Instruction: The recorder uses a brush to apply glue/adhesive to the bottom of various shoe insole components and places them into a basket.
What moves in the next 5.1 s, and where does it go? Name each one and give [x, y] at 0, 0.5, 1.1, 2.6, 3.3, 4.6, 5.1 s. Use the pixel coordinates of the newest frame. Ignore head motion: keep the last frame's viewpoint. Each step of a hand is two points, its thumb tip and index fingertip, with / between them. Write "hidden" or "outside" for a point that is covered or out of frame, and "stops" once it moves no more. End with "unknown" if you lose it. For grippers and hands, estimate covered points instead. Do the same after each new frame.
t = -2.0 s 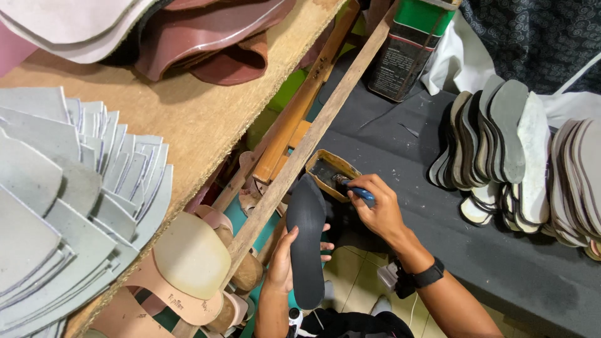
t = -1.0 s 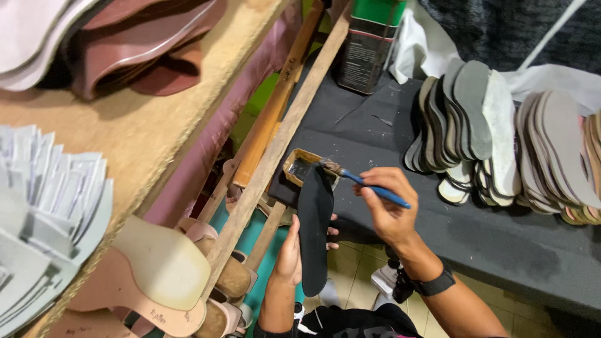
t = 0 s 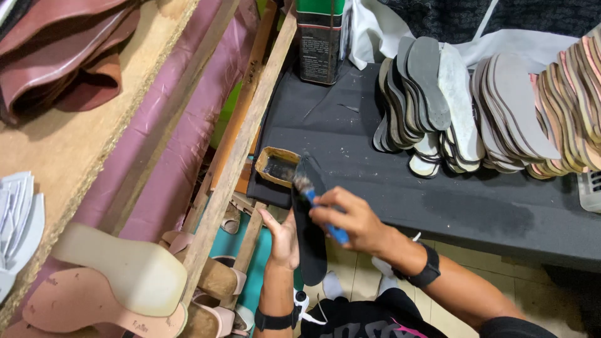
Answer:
black insole: [309, 222] [313, 222] [345, 220] [421, 222] [423, 223] [419, 214] [410, 209]
blue-handled glue brush: [319, 208] [335, 214] [381, 232] [507, 293] [507, 268] [511, 276] [524, 287]
left hand: [259, 210]/[310, 194] [259, 210]/[312, 193] [321, 193]/[347, 193] [400, 198]/[426, 199] [403, 200]/[431, 198] [398, 194]/[425, 192] [389, 190]/[415, 186]
right hand: [326, 217]/[317, 207] [340, 229]/[332, 220] [386, 239]/[380, 230] [505, 313]/[511, 310] [501, 280]/[510, 275] [513, 283]/[517, 276] [514, 298]/[521, 293]

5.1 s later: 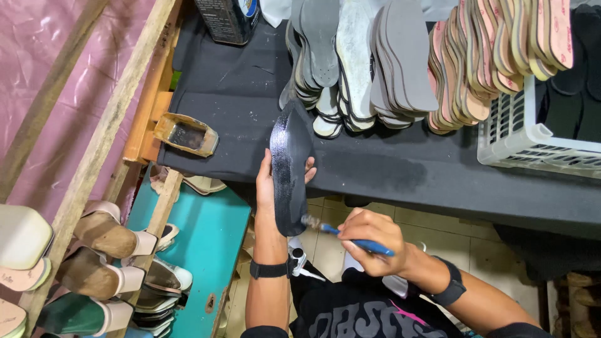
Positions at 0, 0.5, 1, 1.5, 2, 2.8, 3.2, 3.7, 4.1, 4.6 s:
black insole: [291, 169] [278, 166] [275, 167] [294, 177] [309, 194] [306, 188] [303, 186] [309, 190] [303, 190] [315, 206]
blue-handled glue brush: [346, 235] [334, 249] [340, 240] [335, 239] [351, 169] [349, 181] [328, 243] [332, 187] [335, 229] [338, 219]
left hand: [266, 151]/[296, 146] [252, 151]/[279, 143] [248, 156]/[273, 145] [268, 160]/[302, 153] [286, 173]/[324, 169] [284, 167]/[318, 164] [281, 167]/[313, 160] [288, 171]/[317, 167] [279, 171]/[314, 167] [287, 179]/[325, 175]
right hand: [338, 245]/[339, 239] [326, 257]/[325, 252] [335, 249]/[334, 245] [335, 240]/[332, 235] [347, 175]/[347, 169] [346, 187]/[344, 183] [333, 257]/[326, 246] [335, 204]/[327, 194] [337, 232]/[334, 228] [341, 230]/[334, 223]

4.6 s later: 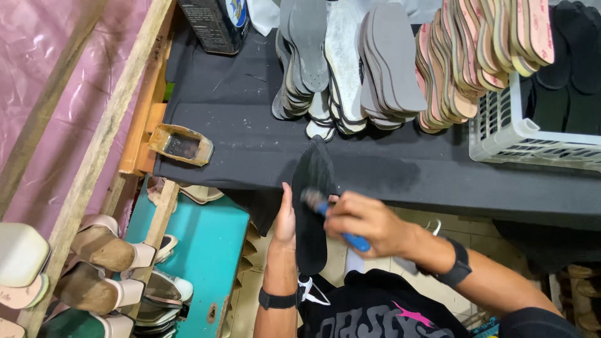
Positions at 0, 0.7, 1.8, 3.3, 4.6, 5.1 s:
black insole: [312, 208] [312, 212] [319, 218] [323, 215] [327, 223] [318, 221]
blue-handled glue brush: [334, 220] [337, 223] [362, 188] [374, 208] [380, 207] [373, 205]
left hand: [283, 183]/[321, 177] [289, 188]/[314, 179] [298, 188]/[324, 178] [300, 186]/[322, 172] [307, 193]/[328, 180] [299, 189]/[322, 178]
right hand: [337, 231]/[330, 224] [336, 232]/[332, 224] [364, 202]/[358, 192] [369, 217]/[369, 210] [377, 215]/[376, 209] [370, 211]/[369, 204]

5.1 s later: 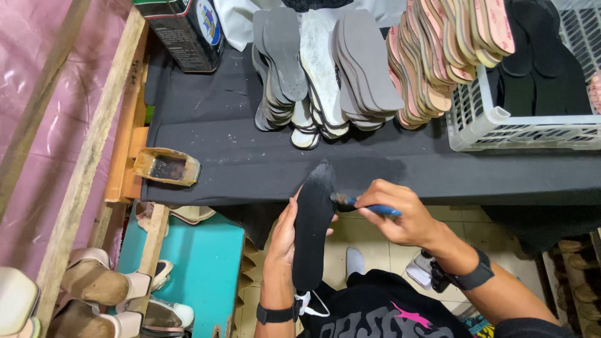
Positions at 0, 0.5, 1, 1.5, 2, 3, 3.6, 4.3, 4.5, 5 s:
black insole: [313, 226] [281, 221] [231, 224] [210, 229] [194, 243] [198, 235] [379, 213] outside outside [531, 33]
blue-handled glue brush: [364, 205] [330, 185] [263, 159] [227, 172] [175, 159] [168, 161] stops
left hand: [291, 197]/[312, 183] [257, 193]/[282, 181] [206, 198]/[234, 184] [184, 206]/[210, 190] [160, 224]/[185, 208] [161, 235]/[192, 220] [368, 189]/[386, 184] [514, 114]/[528, 111] [483, 88]/[494, 85] [441, 83]/[454, 85]
right hand: [362, 210]/[360, 204] [328, 191]/[326, 187] [255, 162]/[255, 159] [218, 175]/[213, 170] [167, 167]/[160, 159] [214, 196]/[188, 171] [420, 196]/[423, 178] outside outside outside

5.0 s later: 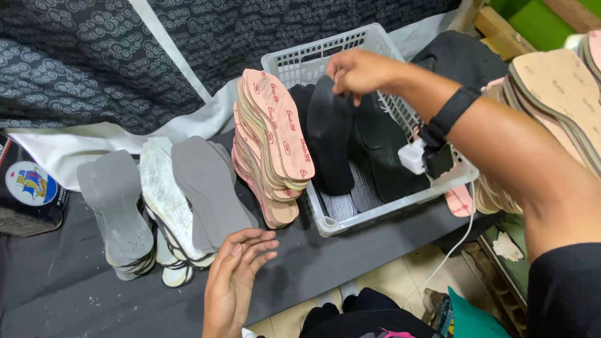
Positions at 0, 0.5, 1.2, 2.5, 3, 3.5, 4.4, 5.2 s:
black insole: [331, 136] [329, 173] [305, 187] hidden hidden hidden hidden hidden
light gray insole: [209, 192] [209, 192] [209, 192] [194, 193] [183, 214] outside outside outside
left hand: [238, 244]/[260, 231] [253, 240]/[270, 230] [190, 254]/[205, 243] [94, 333]/[115, 321] outside/[126, 337] outside outside outside
right hand: [336, 86]/[333, 81] [329, 119]/[323, 114] [363, 174]/[346, 162] [188, 250]/[212, 228] [200, 276]/[224, 259] outside outside outside

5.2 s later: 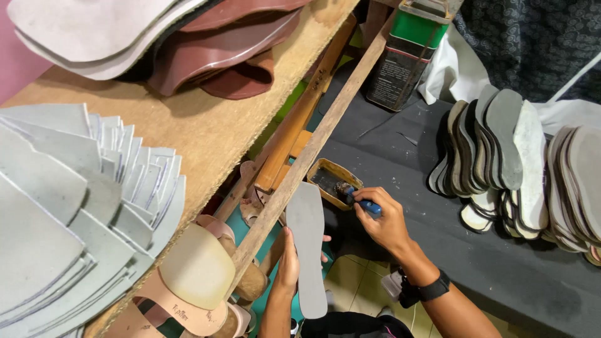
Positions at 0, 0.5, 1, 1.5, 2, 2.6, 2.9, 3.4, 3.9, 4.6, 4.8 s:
blue-handled glue brush: [360, 200] [374, 192] [373, 202] [378, 197] [401, 232] [387, 276] [397, 252] [418, 276] [407, 280] [402, 301] [415, 295]
light gray insole: [308, 248] [314, 246] [316, 250] [321, 253] [348, 265] [350, 275] [353, 287] [357, 288] [359, 278] [358, 267] [362, 268]
left hand: [284, 228]/[323, 233] [290, 225]/[325, 221] [290, 224]/[325, 219] [293, 227]/[328, 221] [326, 233]/[356, 230] [304, 241]/[359, 241] [314, 248]/[365, 250] [325, 248]/[370, 254] [337, 240]/[369, 237] [330, 229]/[370, 223] [336, 229]/[378, 227]
right hand: [356, 205]/[358, 197] [383, 197]/[384, 191] [376, 204]/[377, 197] [384, 204]/[384, 198] [402, 237]/[408, 229] [394, 289]/[393, 279] [409, 275]/[405, 263] [429, 292]/[424, 281] [415, 301]/[411, 288] [407, 315]/[408, 309] [421, 308]/[421, 302]

